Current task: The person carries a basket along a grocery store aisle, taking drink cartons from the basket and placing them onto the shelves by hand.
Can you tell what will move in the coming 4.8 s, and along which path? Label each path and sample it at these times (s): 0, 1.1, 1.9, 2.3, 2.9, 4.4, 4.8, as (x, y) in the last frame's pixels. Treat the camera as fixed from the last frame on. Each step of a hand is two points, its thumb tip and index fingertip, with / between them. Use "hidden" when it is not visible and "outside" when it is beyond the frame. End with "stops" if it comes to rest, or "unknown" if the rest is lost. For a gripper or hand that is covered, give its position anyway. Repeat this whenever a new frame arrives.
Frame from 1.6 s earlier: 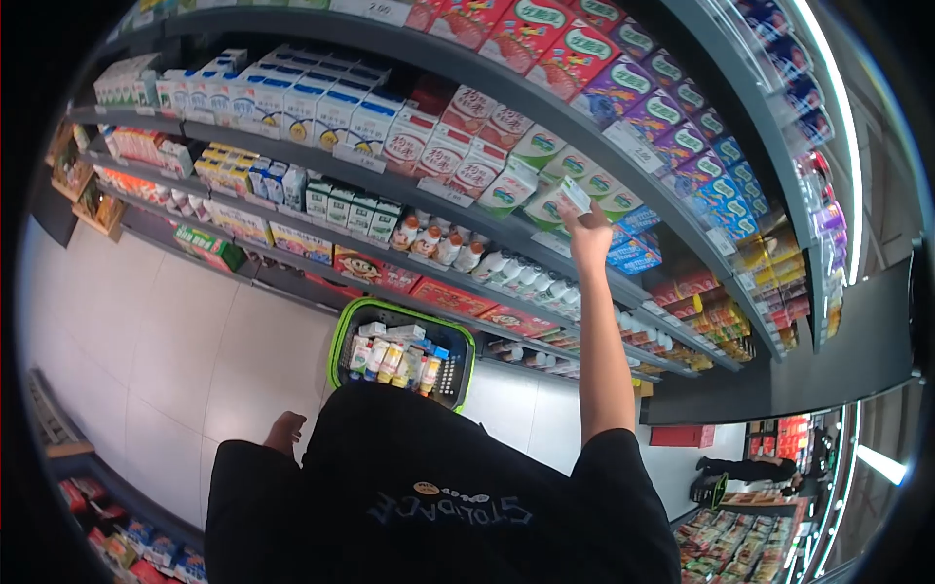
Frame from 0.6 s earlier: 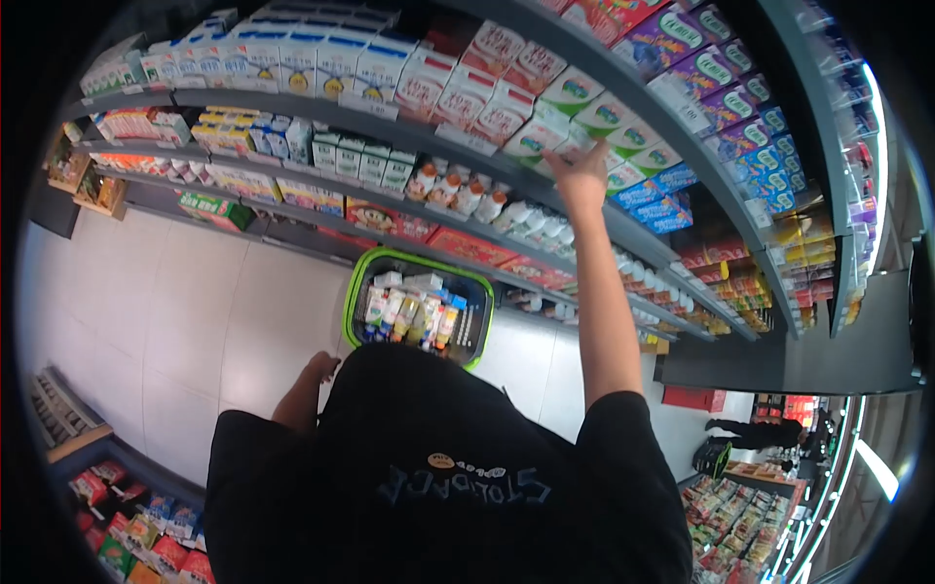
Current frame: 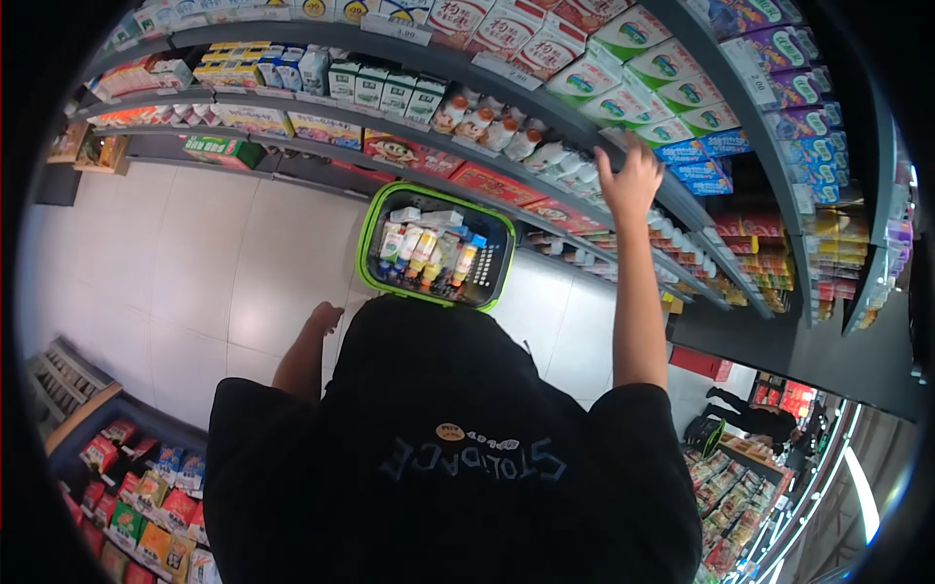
white and green milk carton: (441, 219) (441, 219) (441, 218) (474, 228) (561, 246) (665, 154) (669, 127)
left hand: (344, 310)/(336, 324) (409, 312)/(398, 307) (427, 302)/(426, 286) (425, 305)/(425, 286) (404, 292)/(392, 281) (685, 181)/(669, 132) (693, 145)/(682, 107)
right hand: (599, 151)/(631, 131) (486, 304)/(488, 311) (447, 218)/(462, 227) (488, 231)/(483, 225) (593, 236)/(548, 211) (568, 331)/(561, 333) (569, 326)/(563, 332)

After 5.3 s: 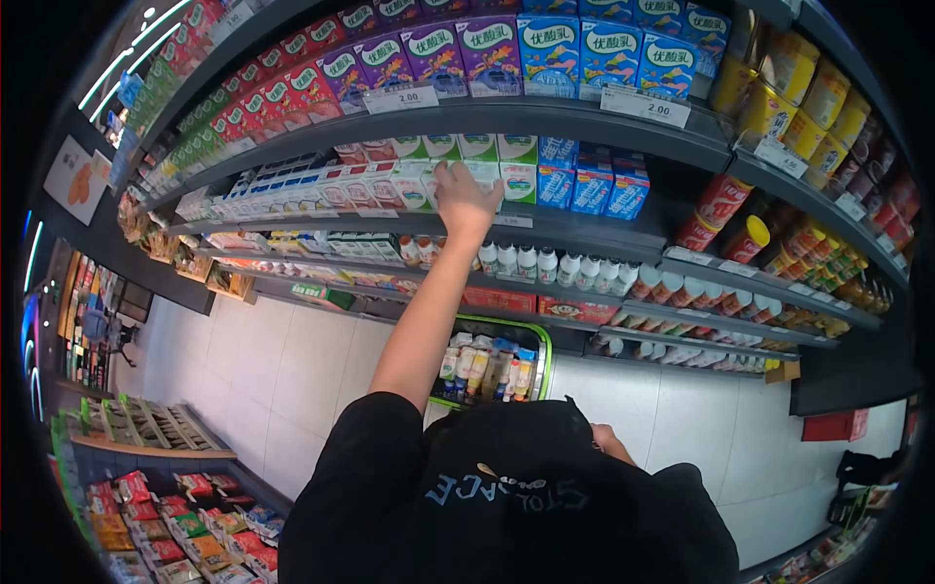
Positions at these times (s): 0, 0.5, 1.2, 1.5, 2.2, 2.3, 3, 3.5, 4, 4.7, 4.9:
white and green milk carton: (462, 340) (462, 340) (462, 340) (462, 340) (462, 340) (462, 340) (464, 338) (453, 347) (464, 367) (442, 385) (431, 378)
left hand: (498, 182)/(459, 168) (503, 187)/(463, 171) (407, 396)/(399, 406) (395, 439)/(388, 448) (446, 373)/(446, 372) (450, 367)/(449, 364) (464, 343)/(462, 332) (450, 353)/(448, 343) (449, 378)/(451, 361) (419, 362)/(432, 353) (417, 359)/(431, 354)
right hand: (585, 422)/(584, 432) (587, 424)/(585, 434) (559, 445)/(558, 453) (523, 444)/(525, 453) (489, 400)/(502, 402) (487, 403)/(502, 401) (490, 403)/(500, 405) (489, 400)/(499, 404) (476, 349)/(459, 351) (451, 382)/(443, 377) (437, 380)/(434, 374)

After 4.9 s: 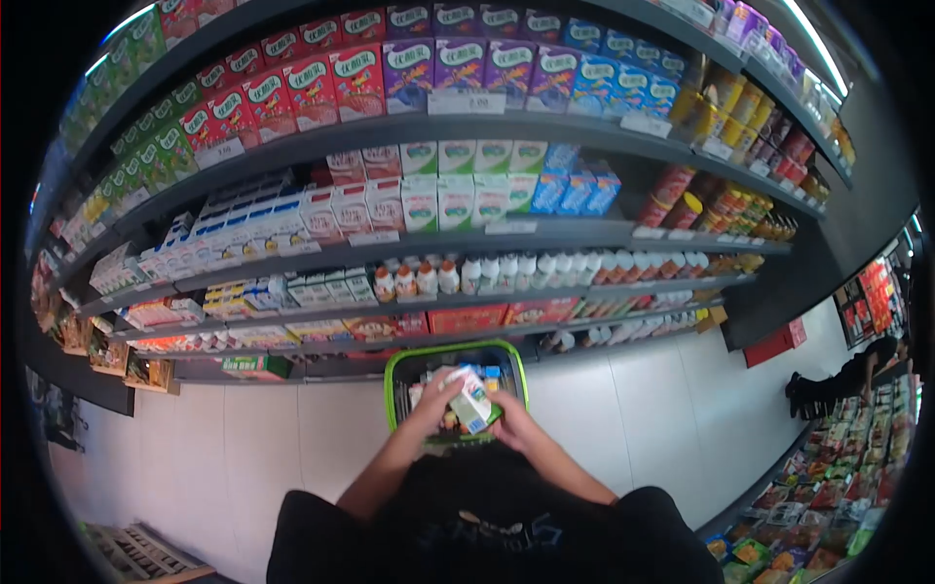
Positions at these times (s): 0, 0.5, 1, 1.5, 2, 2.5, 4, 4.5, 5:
white and green milk carton: (469, 399) (537, 362) (548, 368) (560, 213) (531, 190) (522, 198) hidden hidden hidden
left hand: (460, 380)/(466, 372) (517, 334)/(529, 323) (529, 347)/(532, 343) (432, 494)/(436, 503) (460, 492)/(460, 502) (451, 493)/(449, 503) (417, 487)/(413, 492) (468, 392)/(464, 386) (485, 378)/(488, 367)
right hand: (488, 393)/(477, 391) (545, 350)/(553, 360) (553, 357)/(552, 348) (575, 214)/(573, 197) (541, 190)/(547, 170) (529, 212)/(537, 180) (517, 433)/(528, 424) (492, 423)/(498, 420) (494, 423)/(499, 423)

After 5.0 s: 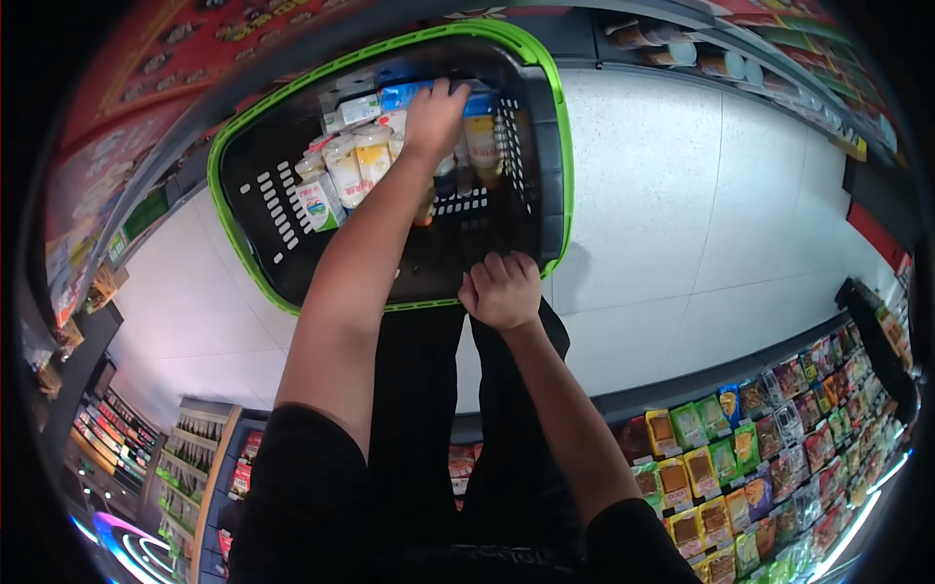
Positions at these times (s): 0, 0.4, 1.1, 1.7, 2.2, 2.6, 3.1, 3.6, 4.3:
light blue yogurt drink carton: (411, 95) (452, 134) (410, 445) hidden hidden hidden hidden hidden hidden
left hand: (457, 118)/(465, 89) (443, 150)/(442, 121) (404, 460)/(393, 414) unknown
right hand: (470, 277)/(483, 278) (471, 276)/(483, 278) (397, 507)/(436, 430) unknown

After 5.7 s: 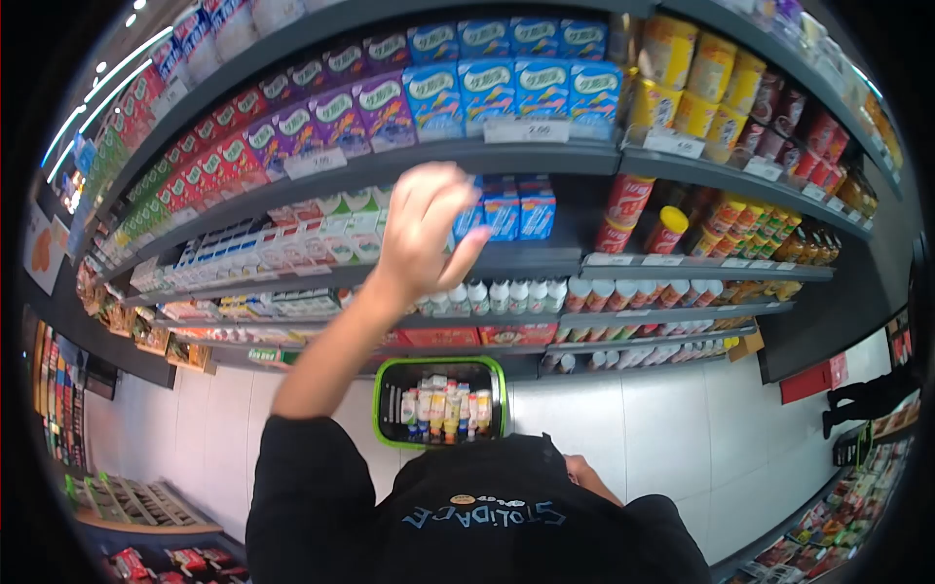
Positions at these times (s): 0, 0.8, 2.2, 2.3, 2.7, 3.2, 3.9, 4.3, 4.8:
left hand: (476, 226)/(471, 195) (381, 493)/(375, 505) (428, 437)/(423, 430) stops
right hand: (556, 455)/(557, 466) (478, 455)/(487, 462) (460, 385)/(467, 383) (459, 385)/(468, 386) (459, 385)/(470, 384) (458, 387)/(472, 385) (464, 385)/(478, 388) (465, 383)/(470, 385) (461, 391)/(463, 394)

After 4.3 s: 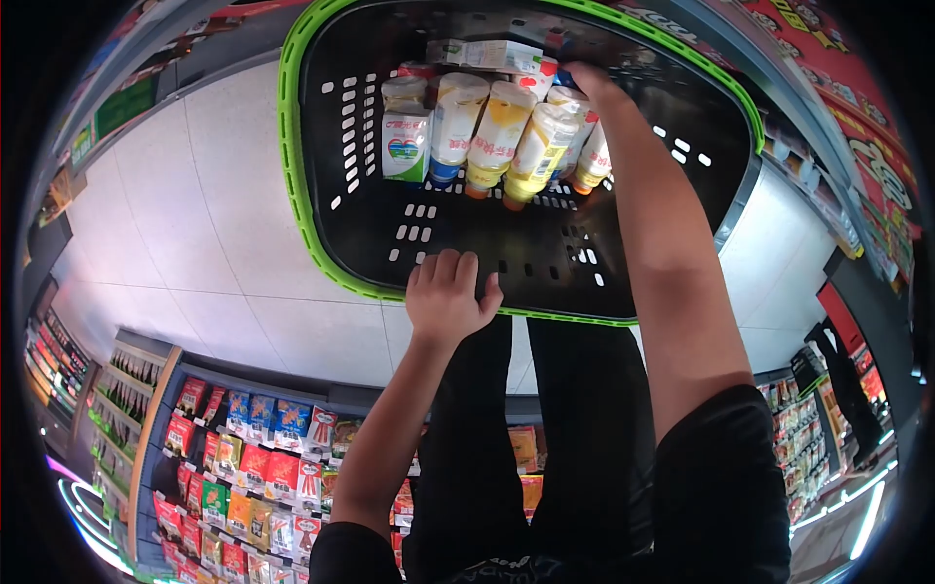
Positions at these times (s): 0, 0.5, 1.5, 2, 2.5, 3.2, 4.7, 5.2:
blue drink carton with red and white label: (565, 77) (566, 78) (567, 80) (624, 102) (647, 389) outside hidden hidden
left hand: (484, 276)/(472, 261) (483, 280)/(471, 264) (486, 278)/(472, 264) (486, 278)/(471, 273) (499, 284)/(477, 266) outside (456, 467)/(444, 461) (501, 501)/(487, 486)
right hand: (555, 63)/(559, 67) (547, 84)/(547, 88) (586, 86)/(583, 83) (620, 125)/(646, 104) (660, 397)/(673, 376) outside unknown

